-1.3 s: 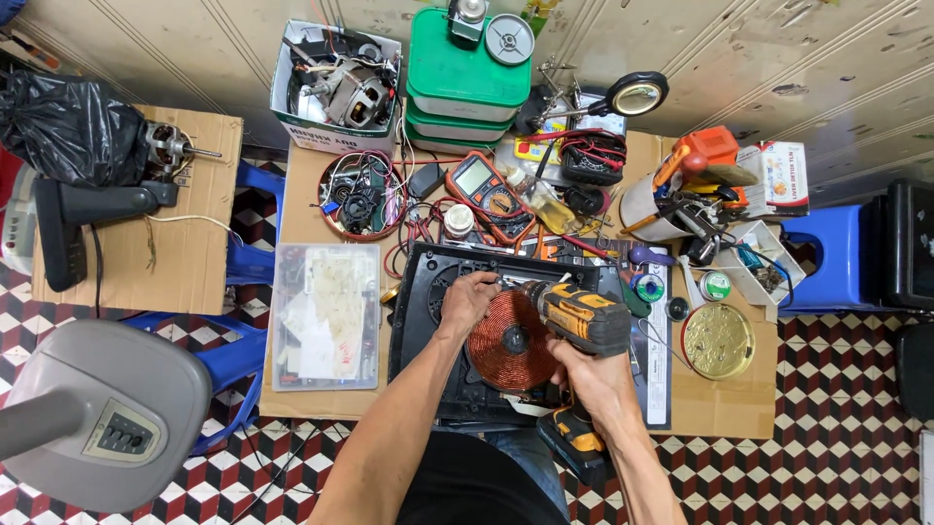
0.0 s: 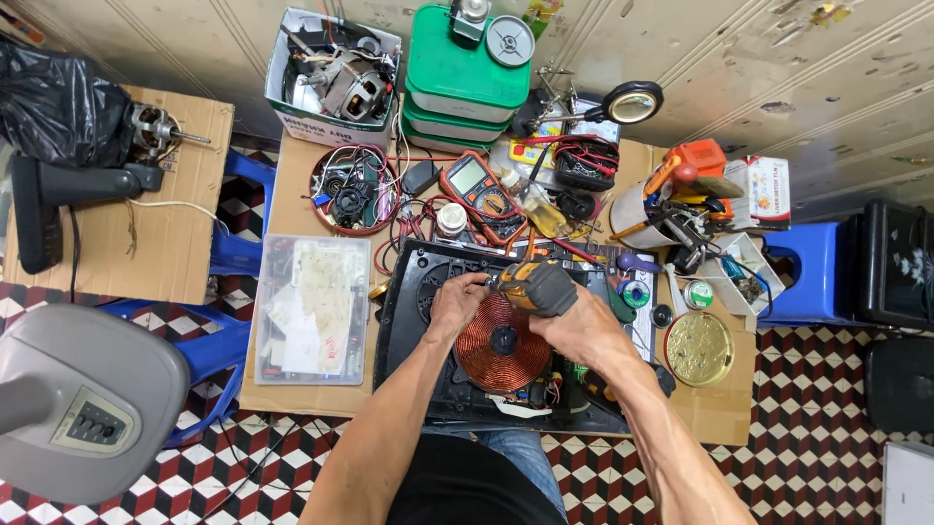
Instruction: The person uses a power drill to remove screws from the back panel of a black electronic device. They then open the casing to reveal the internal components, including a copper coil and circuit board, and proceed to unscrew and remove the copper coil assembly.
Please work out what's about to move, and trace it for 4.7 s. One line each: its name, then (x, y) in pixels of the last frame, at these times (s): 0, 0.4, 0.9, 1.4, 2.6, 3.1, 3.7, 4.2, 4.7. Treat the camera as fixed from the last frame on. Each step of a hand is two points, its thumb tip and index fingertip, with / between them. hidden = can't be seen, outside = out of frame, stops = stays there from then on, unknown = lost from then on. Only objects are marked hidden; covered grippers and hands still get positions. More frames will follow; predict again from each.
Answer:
yellow and black cordless drill: (537, 289) (534, 290) (520, 299) (514, 315) (832, 435) (768, 394) (758, 382) (748, 375) (738, 406)
round copper coil assembly: (504, 340) (504, 340) (504, 340) (504, 340) (504, 340) (474, 336) (508, 339) (462, 345) (475, 348)
left hand: (485, 291)/(484, 277) (484, 290)/(479, 276) (478, 299)/(478, 283) (474, 314)/(469, 312) (676, 324)/(673, 322) (463, 343)/(427, 345) (482, 351)/(462, 340) (455, 380)/(456, 368) (465, 381)/(463, 366)
right hand: (534, 324)/(548, 305) (532, 324)/(543, 304) (523, 325)/(521, 287) (518, 337)/(510, 298) (787, 451)/(778, 436) (731, 413)/(725, 391) (722, 405)/(710, 386) (716, 402)/(699, 387) (715, 431)/(692, 430)

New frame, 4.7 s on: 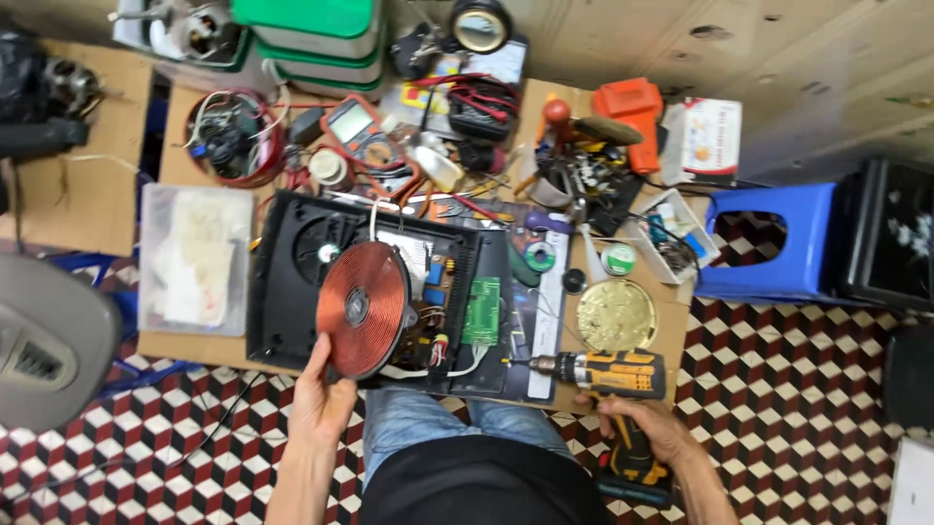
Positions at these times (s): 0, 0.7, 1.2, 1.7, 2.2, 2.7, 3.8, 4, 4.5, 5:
yellow and black cordless drill: (616, 375) (603, 367) (600, 368) (599, 369) (601, 369) (583, 373) stops
round copper coil assembly: (359, 308) (367, 297) (373, 302) (387, 300) (377, 299) (404, 311) (403, 326) (407, 324) (376, 312) (343, 304)
left hand: (324, 338)/(331, 325) (342, 334)/(349, 320) (339, 343)/(341, 332) (340, 338)/(340, 316) (337, 337)/(334, 323) (350, 348)/(360, 325) (365, 354)/(383, 337) (363, 355)/(381, 337) (338, 340)/(355, 326) (318, 333)/(326, 322)
right hand: (601, 401)/(584, 399) (598, 403)/(597, 395) (592, 403)/(608, 392) (584, 404)/(598, 393) (591, 400)/(615, 394) (477, 302)/(469, 295) (437, 307)/(429, 300) (442, 304)/(434, 300) (432, 275)/(413, 285) (450, 313)/(447, 307)

